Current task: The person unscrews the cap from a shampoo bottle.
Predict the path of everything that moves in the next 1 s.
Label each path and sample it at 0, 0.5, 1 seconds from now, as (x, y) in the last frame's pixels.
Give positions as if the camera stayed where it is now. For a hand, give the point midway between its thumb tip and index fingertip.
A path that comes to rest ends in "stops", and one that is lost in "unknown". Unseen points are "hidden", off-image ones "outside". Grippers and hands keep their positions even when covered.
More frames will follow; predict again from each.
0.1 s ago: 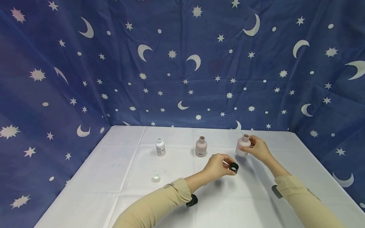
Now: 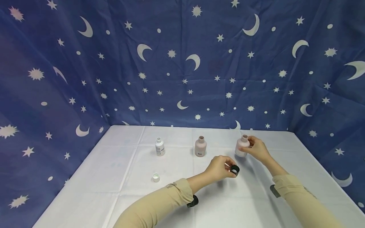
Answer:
black bottle cap: (234, 170) (239, 175) (243, 178)
left hand: (235, 172) (239, 177) (244, 180)

